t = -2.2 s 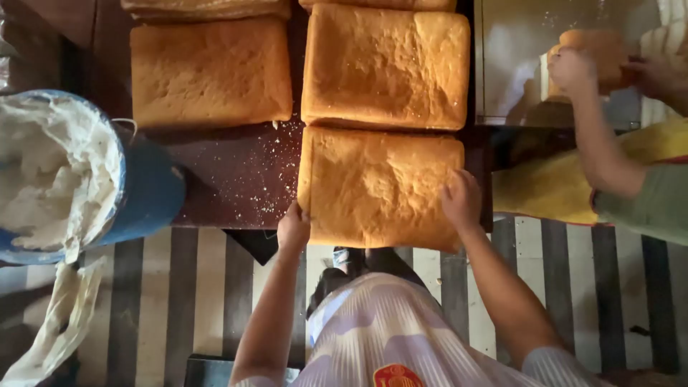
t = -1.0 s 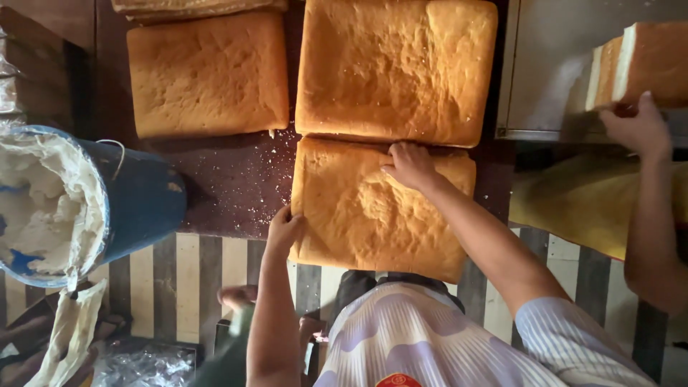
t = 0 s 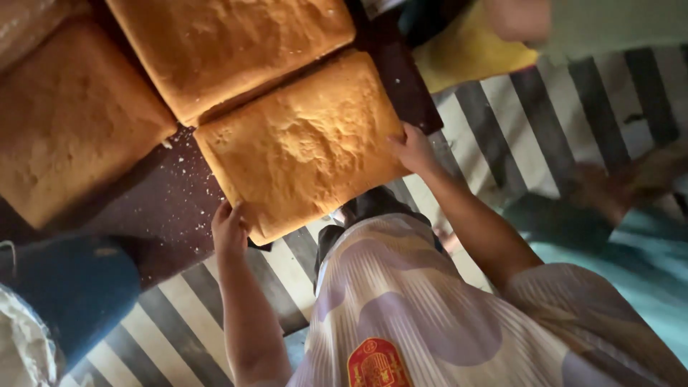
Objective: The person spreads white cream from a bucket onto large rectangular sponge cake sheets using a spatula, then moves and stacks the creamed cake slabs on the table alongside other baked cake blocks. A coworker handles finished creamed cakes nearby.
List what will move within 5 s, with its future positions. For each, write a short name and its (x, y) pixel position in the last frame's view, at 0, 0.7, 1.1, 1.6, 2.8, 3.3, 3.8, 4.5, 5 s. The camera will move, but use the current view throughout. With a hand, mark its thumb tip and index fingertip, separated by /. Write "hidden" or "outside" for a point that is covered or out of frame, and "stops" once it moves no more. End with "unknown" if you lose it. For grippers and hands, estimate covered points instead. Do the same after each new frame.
golden sponge cake sheet: (303, 145) (328, 136) (326, 147) (320, 157) (229, 138) (229, 138) (229, 138) hidden hidden
browned sponge cake sheet: (73, 124) (73, 124) (73, 124) (73, 124) (73, 124) (50, 86) (26, 107) (291, 145) (285, 133)
left hand: (239, 201)/(240, 198) (253, 184)/(251, 180) (256, 207)/(250, 202) (262, 213)/(260, 211) (14, 161)/(42, 170) outside/(6, 149) outside (234, 228)/(221, 217) (218, 202)/(211, 180)
right hand: (387, 138)/(395, 123) (399, 123)/(412, 104) (397, 132)/(409, 111) (385, 130)/(389, 107) (94, 79)/(106, 41) (112, 60)/(141, 37) (49, 33)/outside (364, 139)/(368, 118) (346, 115)/(352, 81)

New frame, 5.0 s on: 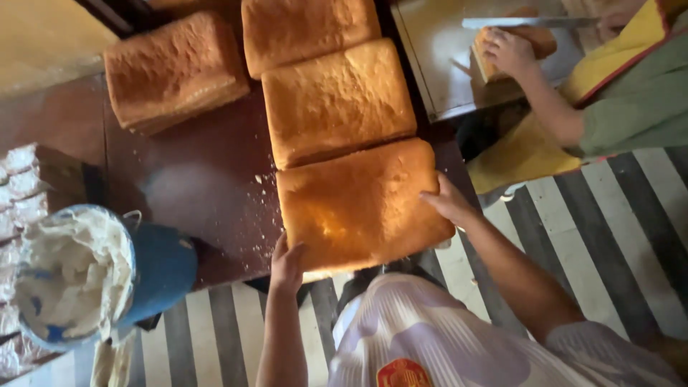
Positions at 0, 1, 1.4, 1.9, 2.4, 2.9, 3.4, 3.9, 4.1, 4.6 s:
browned sponge cake sheet: (363, 206) (319, 107) stops
pale cut sponge cake layer: hidden (352, 196) (360, 207) (347, 213) (322, 225) (298, 229) (275, 257) stops
long spatula with wrapped handle: (110, 313) (110, 313) (110, 313) (110, 313) (110, 313) (110, 313) (116, 304) (79, 330) (11, 307) (40, 291)
left hand: (301, 246)/(299, 230) (296, 248)/(283, 242) (290, 251)/(288, 251) (287, 263)/(287, 264) (293, 268)/(287, 258) (242, 300)/(241, 282) (116, 370)/(94, 350) outside outside (20, 349)/(27, 340)
right hand: (418, 197)/(426, 174) (425, 209)/(436, 197) (428, 206)/(434, 201) (423, 220)/(432, 202) (369, 274)/(364, 241) (317, 279)/(307, 238) (277, 282)/(275, 248) (282, 283)/(275, 258) (287, 279)/(281, 256) (307, 266)/(306, 245)

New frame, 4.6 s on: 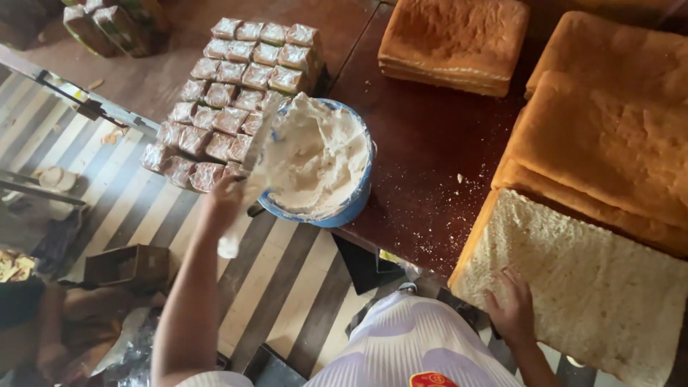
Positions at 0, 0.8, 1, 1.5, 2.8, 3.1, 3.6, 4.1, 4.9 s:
long spatula with wrapped handle: (258, 145) (260, 157) (264, 166) (266, 164) (279, 161) (284, 166) (345, 178) (340, 171) (368, 193)
left hand: (241, 185)/(243, 179) (239, 208)/(238, 197) (238, 219)/(234, 207) (235, 199)/(238, 186) (256, 194)/(260, 183) (261, 209)/(261, 194) (357, 215)/(350, 204) (352, 206)/(345, 194) (359, 278)/(355, 253)
right hand: (486, 291)/(500, 271) (487, 290)/(501, 274) (491, 289)/(505, 274) (495, 288)/(508, 272) (498, 293)/(508, 277) (501, 295)/(510, 281) (494, 293)/(503, 278) (507, 306)/(517, 292) (505, 305)/(515, 291)

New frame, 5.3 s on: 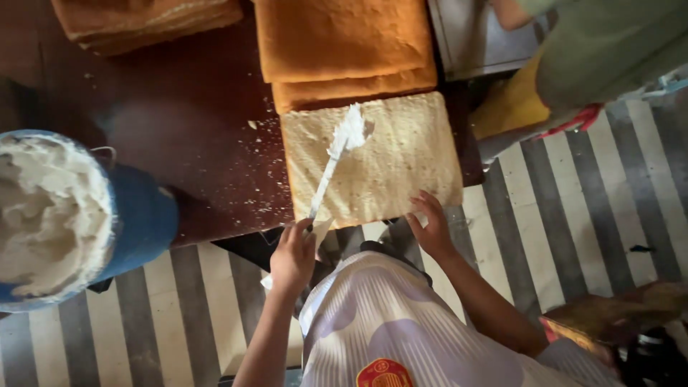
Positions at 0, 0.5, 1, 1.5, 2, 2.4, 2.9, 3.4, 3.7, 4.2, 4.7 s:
pale cut sponge cake layer: (371, 159) (371, 159) (379, 172) (390, 176) (388, 177) (388, 176) (383, 173) (375, 172) stops
long spatula with wrapped handle: (327, 177) (335, 215) (381, 212) (440, 210) (450, 216) (355, 223) (437, 216) (324, 188) (345, 181) (407, 175) (448, 185)
left hand: (312, 237)/(310, 219) (322, 274)/(315, 255) (379, 256)/(373, 242) (432, 262)/(425, 245) (435, 268)/(432, 257) (356, 280)/(347, 264) (426, 268)/(421, 256) (338, 230)/(329, 219) (360, 218)/(354, 211) (420, 220)/(409, 205) (458, 221)/(447, 207)
right hand: (408, 215)/(411, 199) (473, 216)/(477, 200) (454, 198)/(450, 190) (485, 181)/(455, 178) (499, 182)/(457, 181) (478, 195)/(466, 188) (473, 195)/(461, 186) (494, 209)/(482, 205) (498, 218)/(489, 216) (504, 218)/(494, 213) (526, 205)/(515, 200)

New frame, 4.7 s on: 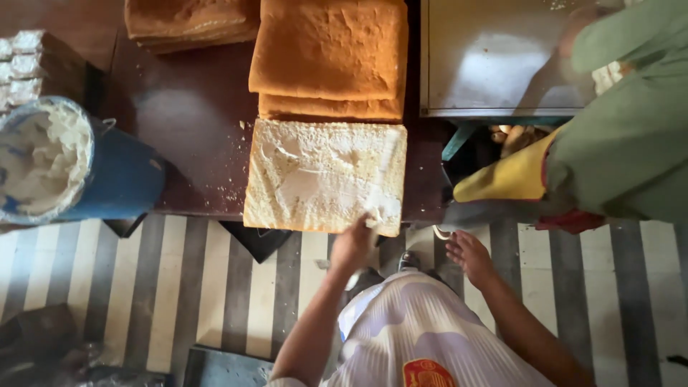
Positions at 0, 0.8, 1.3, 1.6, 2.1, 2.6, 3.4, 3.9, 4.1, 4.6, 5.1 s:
long spatula with wrapped handle: (371, 193) (354, 191) (301, 176) (358, 179) (282, 196) (317, 189) (250, 181) (210, 134) (247, 141) (227, 141) (302, 189)
left hand: (370, 230)/(367, 215) (346, 239)/(343, 223) (299, 218)/(299, 209) (352, 224)/(349, 210) (278, 239)/(274, 225) (304, 241)/(304, 224) (230, 232)/(238, 206) (196, 177)/(203, 155) (215, 189)/(227, 162) (217, 189)/(218, 175) (277, 240)/(280, 226)
right hand: (461, 236)/(456, 230) (471, 251)/(467, 246) (469, 256)/(465, 254) (458, 251)/(454, 253) (464, 262)/(462, 262) (453, 269)/(453, 268) (461, 274)/(464, 275) (462, 260)/(465, 258) (464, 267)/(469, 267) (454, 270)/(457, 272) (453, 263)/(456, 264)

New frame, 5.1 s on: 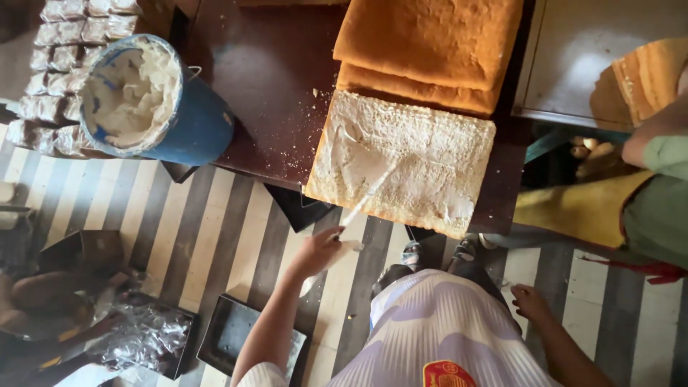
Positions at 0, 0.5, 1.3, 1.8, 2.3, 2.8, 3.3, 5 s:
long spatula with wrapped handle: (369, 193) (415, 192) (477, 205) (477, 246) (480, 241) (496, 220) (468, 195) (384, 198)
left hand: (338, 244)/(342, 229) (400, 241)/(399, 226) (463, 246)/(460, 229) (464, 305)/(460, 286) (477, 299)/(471, 281) (488, 270)/(482, 253) (467, 240)/(460, 224) (414, 255)/(397, 238)
right hand: (511, 285)/(512, 285) (521, 287)/(517, 286) (558, 299)/(554, 302) (578, 294)/(576, 291) (579, 301)/(577, 297) (581, 297)/(580, 294) (584, 299)/(581, 296) (584, 291)/(577, 294)

